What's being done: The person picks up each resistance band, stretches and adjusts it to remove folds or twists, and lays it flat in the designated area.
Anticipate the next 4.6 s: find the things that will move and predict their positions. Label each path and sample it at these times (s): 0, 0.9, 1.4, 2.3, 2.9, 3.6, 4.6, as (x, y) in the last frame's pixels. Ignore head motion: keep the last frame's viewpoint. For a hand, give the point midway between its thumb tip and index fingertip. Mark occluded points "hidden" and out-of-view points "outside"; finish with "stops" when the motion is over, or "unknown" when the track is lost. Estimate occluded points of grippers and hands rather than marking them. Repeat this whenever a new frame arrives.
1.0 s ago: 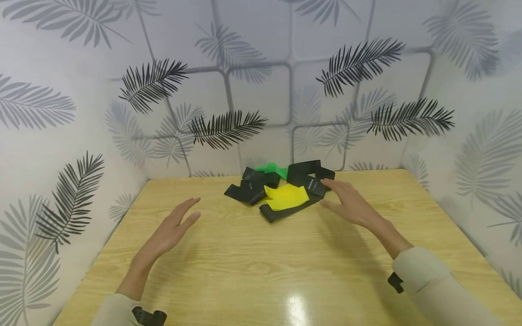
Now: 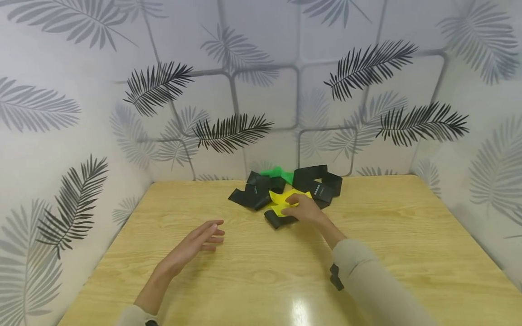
yellow resistance band: (281, 201) (285, 197) (291, 193) (291, 178) (288, 182) (295, 220) (277, 233)
left hand: (224, 218) (230, 220) (235, 218) (263, 196) (281, 181) (289, 226) (262, 269)
right hand: (284, 203) (286, 205) (303, 177) (296, 151) (294, 151) (305, 146) (291, 158)

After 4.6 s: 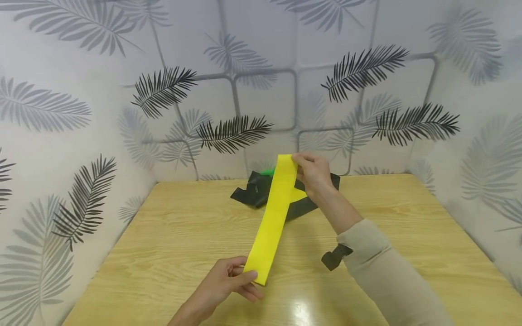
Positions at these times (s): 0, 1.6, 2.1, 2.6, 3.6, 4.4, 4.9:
yellow resistance band: (273, 218) (209, 259) (211, 260) (217, 256) stops
black resistance band: (300, 208) (300, 208) (300, 208) (300, 208) (280, 215) (301, 219) (280, 211)
right hand: (290, 157) (235, 203) (237, 212) (244, 200) (276, 203) (283, 189) (282, 182)

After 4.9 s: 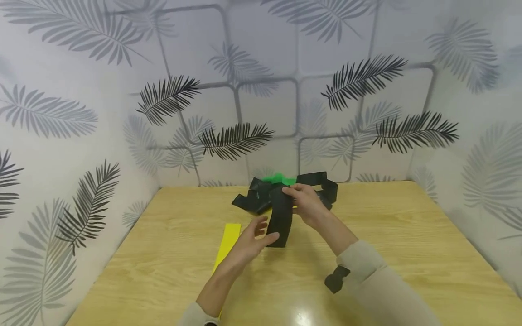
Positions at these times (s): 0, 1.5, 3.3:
black resistance band: (281, 216) (295, 226) (264, 260)
left hand: (273, 220) (284, 260) (261, 304)
right hand: (283, 188) (305, 167) (269, 195)

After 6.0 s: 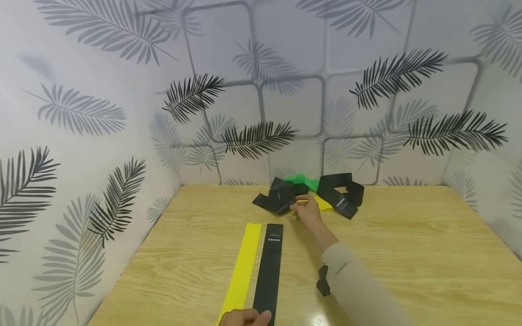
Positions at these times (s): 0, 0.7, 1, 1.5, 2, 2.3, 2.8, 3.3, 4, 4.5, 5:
black resistance band: (273, 202) (274, 201) (275, 202) (281, 195) (293, 196) (294, 201) (299, 203) (304, 204) (318, 219) (315, 228) (311, 249)
right hand: (291, 200) (286, 203) (284, 207) (283, 193) (296, 181) (296, 180) (305, 170) (312, 167) (326, 165) (325, 169) (312, 187)

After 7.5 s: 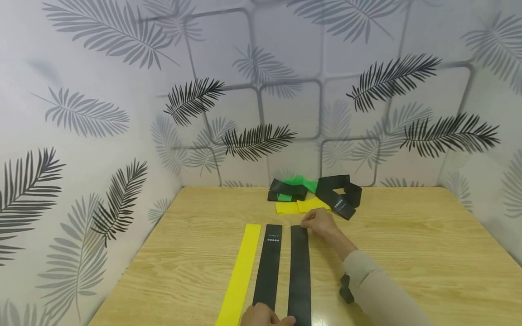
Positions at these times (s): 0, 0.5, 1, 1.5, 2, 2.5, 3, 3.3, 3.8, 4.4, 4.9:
yellow resistance band: (300, 206) (300, 206) (293, 206) (291, 206) (293, 206) (311, 197) (304, 180) (310, 174) (311, 180) (313, 188) (306, 183)
left hand: (286, 313) (288, 287) (287, 249) (285, 245) (284, 245) (289, 243) (287, 233) (289, 229) (293, 211) (291, 216) (270, 214)
right hand: (301, 219) (305, 207) (300, 205) (299, 205) (308, 199) (326, 175) (320, 154) (320, 144) (320, 134) (322, 135) (328, 142)

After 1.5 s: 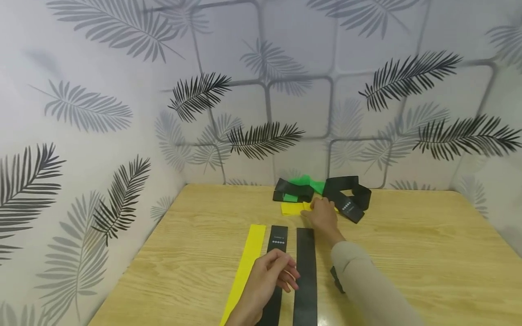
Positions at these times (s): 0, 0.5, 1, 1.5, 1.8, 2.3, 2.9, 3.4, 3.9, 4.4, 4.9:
yellow resistance band: (299, 208) (301, 208) (321, 200) (315, 182) (322, 178) (323, 184) (325, 193) (320, 188) (313, 195) (311, 200) (317, 205)
left hand: (292, 249) (290, 249) (297, 248) (294, 237) (297, 233) (300, 214) (299, 219) (277, 217) (264, 215) (258, 212) (266, 217)
right hand: (305, 206) (315, 200) (335, 176) (330, 155) (330, 144) (332, 134) (334, 135) (340, 142) (342, 155) (347, 164) (348, 170)

